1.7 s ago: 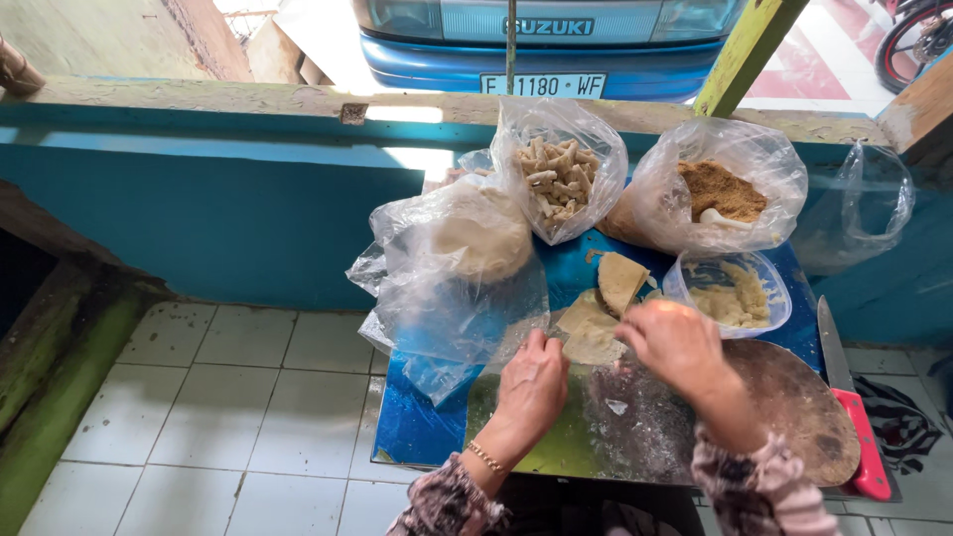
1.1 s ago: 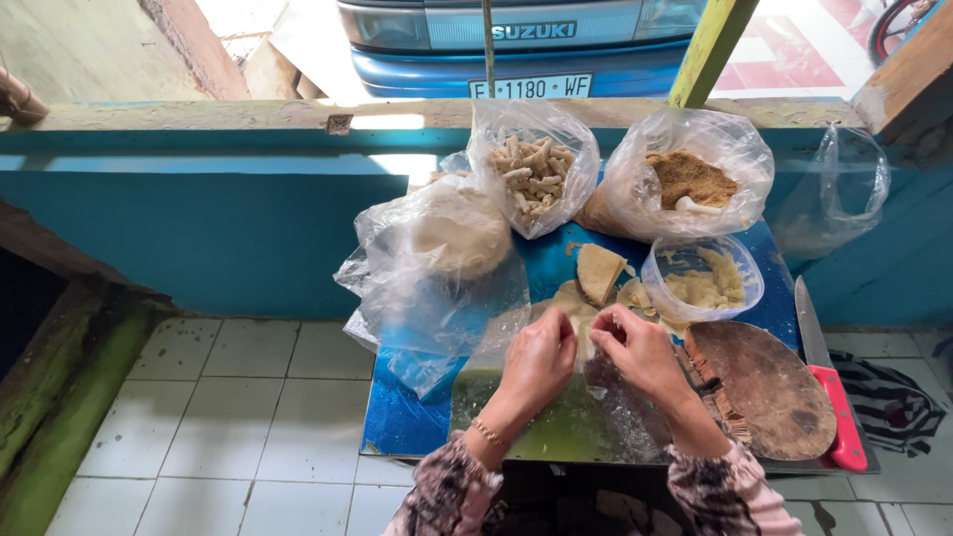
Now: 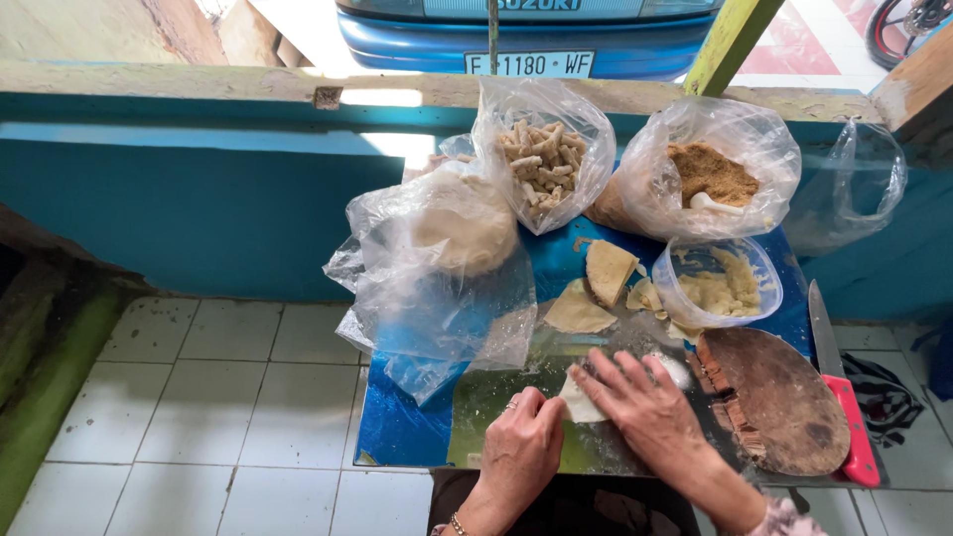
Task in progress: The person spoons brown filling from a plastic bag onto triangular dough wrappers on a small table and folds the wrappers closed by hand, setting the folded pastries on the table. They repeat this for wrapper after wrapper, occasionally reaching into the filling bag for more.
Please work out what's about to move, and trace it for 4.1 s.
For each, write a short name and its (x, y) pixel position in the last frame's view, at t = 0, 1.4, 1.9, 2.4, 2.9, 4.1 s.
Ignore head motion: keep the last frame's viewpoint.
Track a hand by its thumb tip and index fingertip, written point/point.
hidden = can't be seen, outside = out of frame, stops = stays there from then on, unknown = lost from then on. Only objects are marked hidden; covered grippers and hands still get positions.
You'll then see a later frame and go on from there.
white plastic spoon: (712, 205) (728, 186) (729, 192) (711, 186) (653, 308) (600, 383)
left hand: (557, 420)/(556, 416) (557, 418)/(556, 415) (556, 415)/(555, 412) (557, 417)/(557, 411) (547, 396)/(551, 385) (559, 419)/(567, 397)
right hand: (607, 399)/(577, 363) (733, 162)/(734, 170) (741, 174)/(739, 179) (733, 168)/(727, 172) (689, 296)/(676, 302) (650, 394)/(631, 373)

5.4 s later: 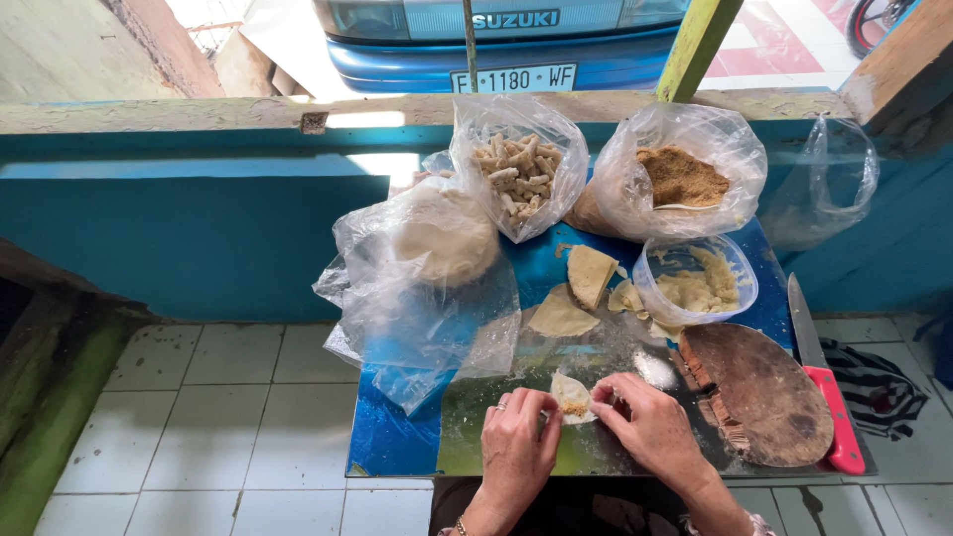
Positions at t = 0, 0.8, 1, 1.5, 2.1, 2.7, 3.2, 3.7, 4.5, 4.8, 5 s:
triangular dough wrapper: (572, 399) (563, 392) (562, 389) (562, 387) (563, 386) (564, 378) (562, 253) hidden hidden hidden hidden
triangular dough wrapper: (560, 316) (560, 316) (560, 316) (560, 316) (560, 316) (560, 316) (560, 316) (572, 313) (602, 344) (581, 405) (577, 405)
left hand: (559, 414)/(552, 410) (556, 404)/(552, 404) (557, 404)/(553, 401) (560, 403)/(557, 403) (561, 402)/(555, 400) (555, 394)/(556, 373) (553, 385)/(547, 367) (541, 332)/(542, 317) (594, 349)/(588, 343) (561, 411)/(563, 404) (553, 425)/(553, 420)
right hand: (594, 406)/(599, 395) (569, 411)/(574, 402) (568, 404)/(575, 394) (571, 400)/(575, 393) (572, 394)/(574, 384) (576, 395)/(571, 366) (581, 274)/(574, 263) (592, 335)/(605, 330) (607, 329)/(576, 324) (590, 391)/(587, 378) (609, 379)/(606, 366)

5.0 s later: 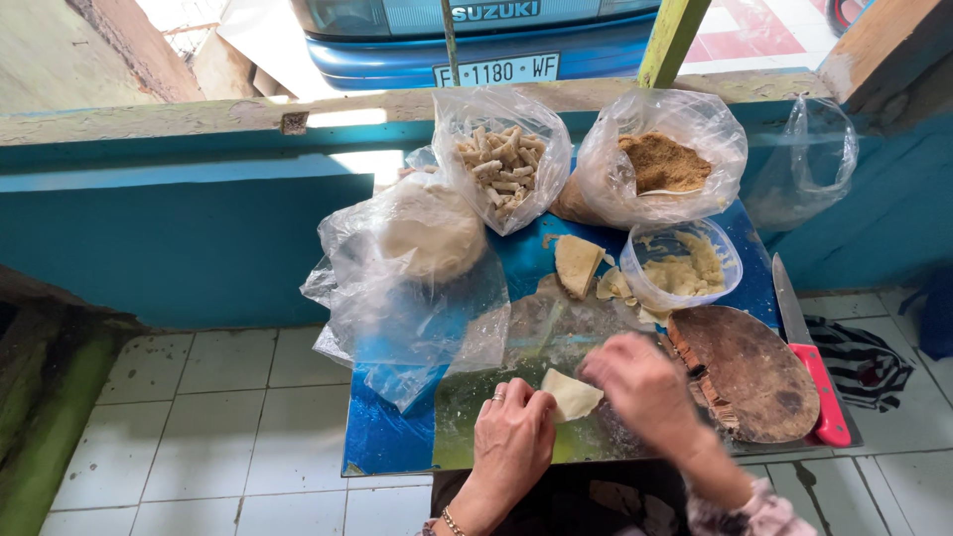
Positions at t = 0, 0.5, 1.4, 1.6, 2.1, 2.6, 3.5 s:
white plastic spoon: (669, 192) (669, 192) (669, 192) (669, 192) (669, 192) (669, 192) (688, 176)
right hand: (602, 367)/(599, 354) (687, 305)/(688, 292) (682, 305)/(692, 289) (626, 359)/(612, 328) (589, 417)/(571, 366) (646, 379)/(632, 345) (703, 160)/(707, 171)

